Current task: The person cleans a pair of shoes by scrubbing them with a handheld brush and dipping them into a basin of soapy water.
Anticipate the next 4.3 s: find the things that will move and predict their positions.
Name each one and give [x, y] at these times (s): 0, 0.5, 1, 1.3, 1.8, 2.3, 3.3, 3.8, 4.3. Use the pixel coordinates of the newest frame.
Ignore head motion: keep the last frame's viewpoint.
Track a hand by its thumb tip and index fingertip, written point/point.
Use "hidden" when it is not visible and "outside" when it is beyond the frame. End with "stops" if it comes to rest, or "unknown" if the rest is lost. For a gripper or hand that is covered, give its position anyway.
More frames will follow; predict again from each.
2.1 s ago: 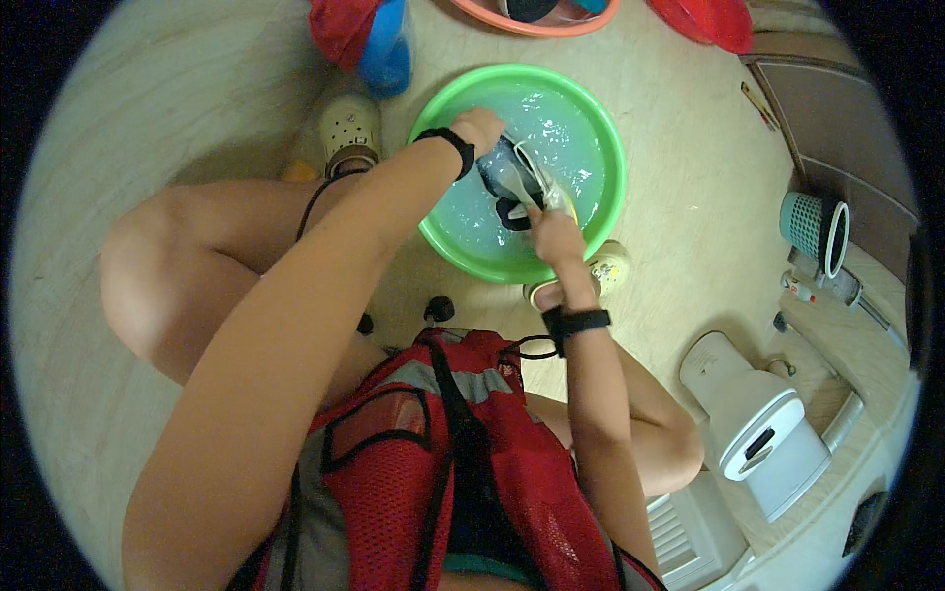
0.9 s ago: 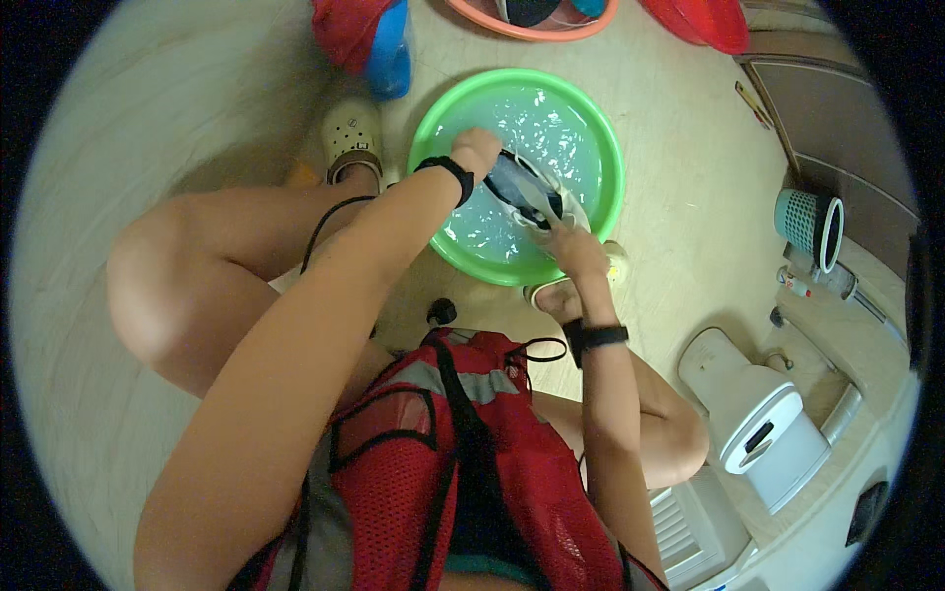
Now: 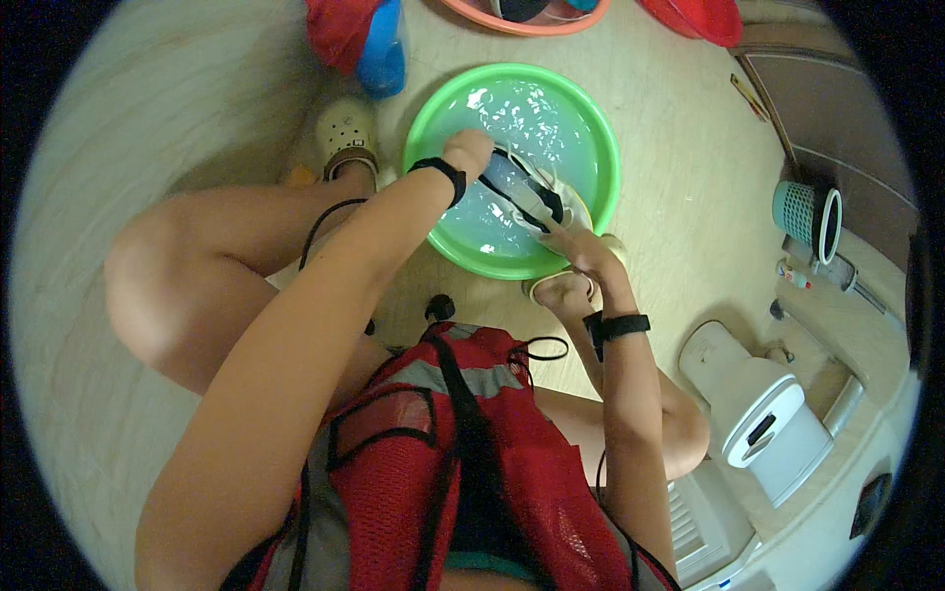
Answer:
white, black and yellow sneaker: [534, 192] [530, 188] [537, 193] [532, 191] [537, 192] [540, 192] [512, 183] [514, 215] [511, 224]
long-handled brush with yellow bristles: [543, 216] [522, 204] [524, 206] [518, 204] [540, 215] [546, 212] [643, 246] [553, 230] [575, 213]
left hand: [477, 151]/[478, 153] [476, 157]/[476, 160] [477, 157]/[477, 160] [473, 158]/[475, 161] [480, 160]/[480, 163] [478, 160]/[484, 153] [481, 214]/[473, 173] [517, 221]/[484, 192] [513, 212]/[471, 202]
right hand: [542, 221]/[542, 223] [535, 217]/[537, 208] [531, 219]/[540, 211] [535, 225]/[531, 205] [547, 229]/[557, 232] [551, 226]/[558, 230] [640, 289]/[631, 319] [559, 260]/[551, 277] [561, 241]/[547, 254]

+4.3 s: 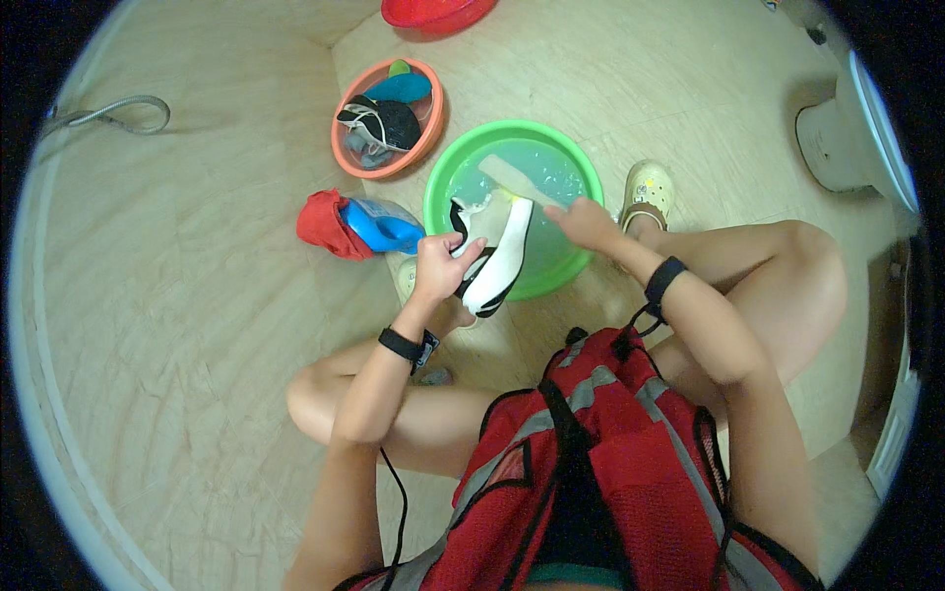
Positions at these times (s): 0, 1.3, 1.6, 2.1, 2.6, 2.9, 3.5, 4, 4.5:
white, black and yellow sneaker: [492, 248] [473, 242] [470, 241] [467, 235] [487, 247] [483, 257] [491, 239] [497, 238] [501, 229]
long-handled brush with yellow bristles: [534, 194] [525, 232] [531, 216] [509, 244] [541, 209] [538, 227] [582, 135] [574, 141] [582, 136]
left hand: [481, 242]/[456, 262] [462, 242]/[438, 266] [455, 234]/[434, 265] [466, 248]/[446, 268] [483, 269]/[461, 284] [482, 271]/[462, 282] [510, 249]/[493, 255] [518, 262]/[499, 268] [522, 253]/[506, 259]
right hand: [541, 221]/[564, 235] [541, 254]/[564, 273] [544, 227]/[564, 272] [522, 248]/[559, 287] [540, 230]/[563, 253] [544, 243]/[571, 259] [598, 166]/[593, 207] [598, 170]/[594, 205] [603, 165]/[599, 199]

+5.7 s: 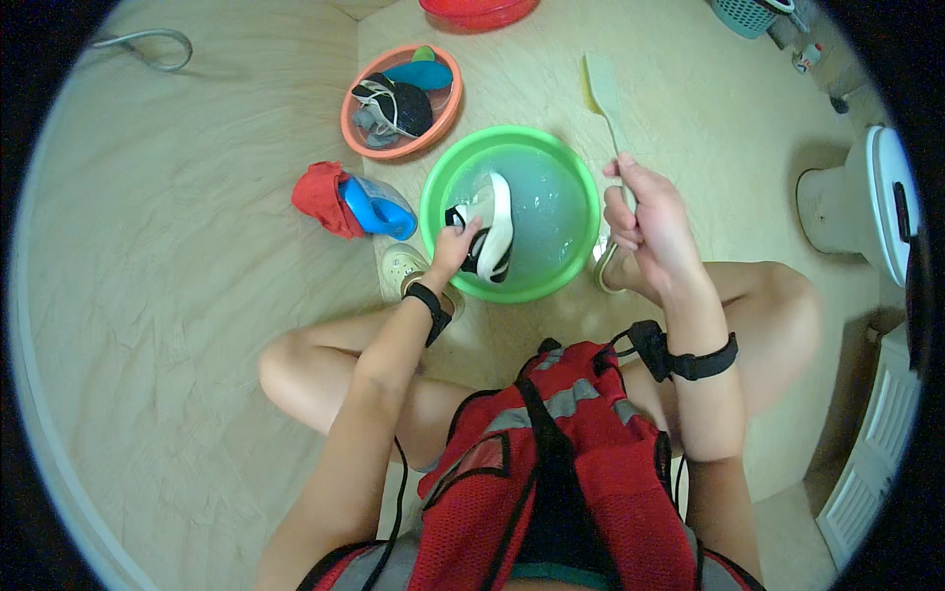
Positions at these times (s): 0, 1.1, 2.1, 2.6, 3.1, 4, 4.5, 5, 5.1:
white, black and yellow sneaker: [486, 226] [467, 233] [492, 231] [505, 180] [503, 135] [474, 136] [412, 207] [420, 222] [412, 223]
long-handled brush with yellow bristles: [614, 127] [521, 162] [483, 160] [453, 115] [433, 173] outside [462, 179] [471, 138] [451, 196]
left hand: [478, 220]/[472, 244] [456, 234]/[431, 253] [497, 258]/[462, 264] [500, 227]/[518, 223] [431, 121]/[498, 117] [433, 100]/[467, 94] [439, 207]/[438, 172] [439, 240]/[435, 214] [433, 236]/[427, 211]
right hand: [628, 153]/[612, 175] [537, 181]/[565, 200] [491, 195]/[523, 190] [486, 165]/[489, 164] [485, 194]/[493, 182] [589, 45]/[600, 70] [492, 207]/[527, 232] [491, 170]/[530, 198] [482, 223]/[521, 247]

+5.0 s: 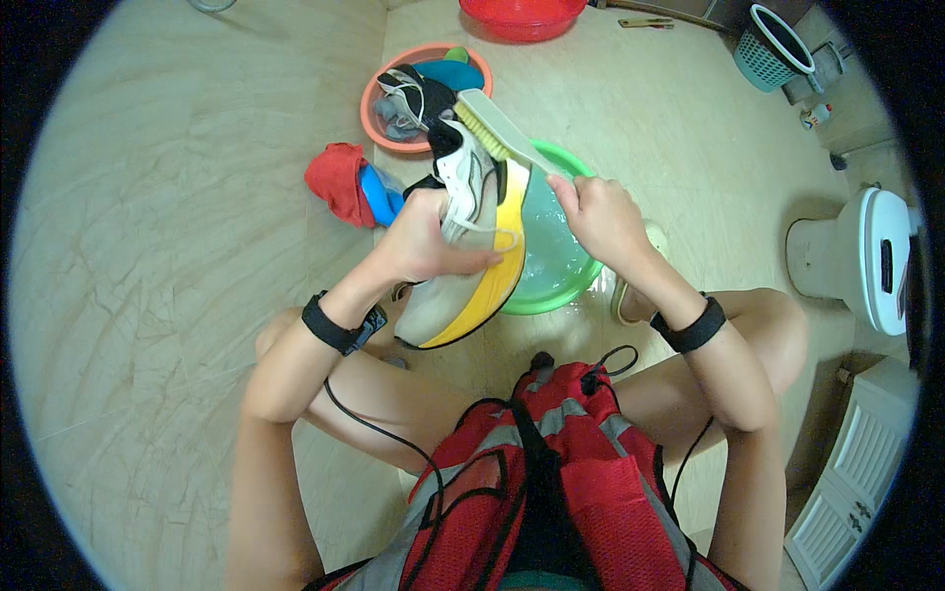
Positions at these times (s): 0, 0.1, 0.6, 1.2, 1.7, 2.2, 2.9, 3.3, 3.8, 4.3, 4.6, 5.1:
white, black and yellow sneaker: [470, 236] [462, 237] [465, 236] [456, 236] [503, 186] [471, 121] [466, 101] [465, 112] [458, 117] [482, 234] [479, 249] [513, 217]
long-handled brush with yellow bristles: [529, 154] [502, 212] [516, 185] [523, 230] [593, 114] [563, 117] [500, 172] [515, 170] [553, 91] [545, 169] [530, 201] [591, 128]
left hand: [490, 260]/[486, 230] [484, 254]/[479, 226] [478, 246]/[474, 228] [477, 238]/[471, 230] [476, 155]/[489, 153] [430, 119]/[459, 109] [426, 109]/[451, 92] [424, 114]/[447, 98] [412, 104]/[444, 85] [495, 186]/[498, 175] [510, 273]/[507, 237] [496, 299]/[498, 279]
right hand: [550, 192]/[576, 225] [539, 248]/[565, 274] [546, 220]/[572, 250] [550, 259]/[570, 286] [621, 164]/[623, 194] [573, 167]/[597, 182] [539, 218]/[566, 229] [548, 214]/[576, 218] [576, 136]/[605, 163] [593, 197]/[623, 223] [573, 225]/[604, 254] [610, 145]/[587, 186]

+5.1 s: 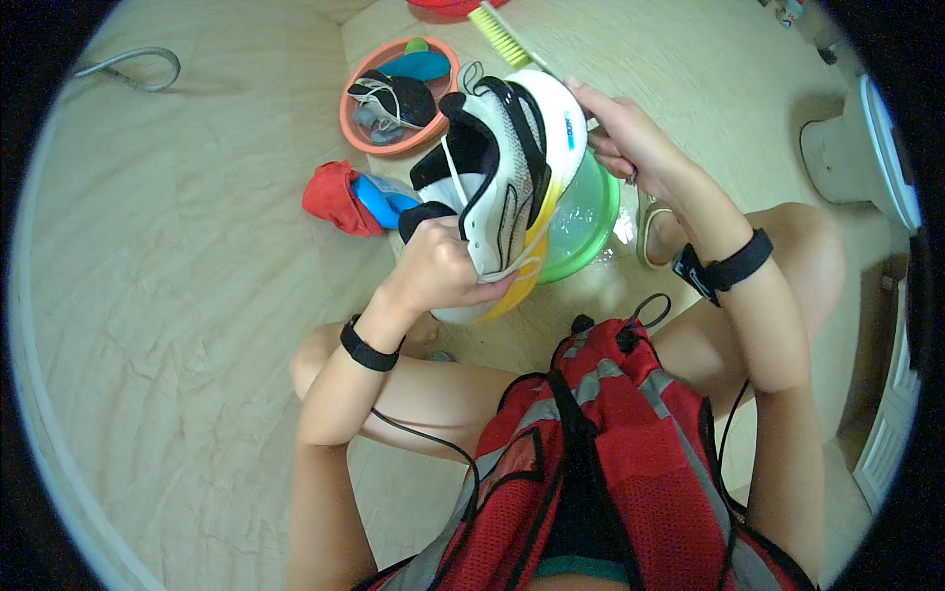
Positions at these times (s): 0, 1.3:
white, black and yellow sneaker: [499, 185] [468, 157]
long-handled brush with yellow bristles: [549, 71] [465, 151]
left hand: [504, 272]/[499, 252] [405, 134]/[439, 118]
right hand: [573, 81]/[568, 131] [499, 187]/[544, 187]

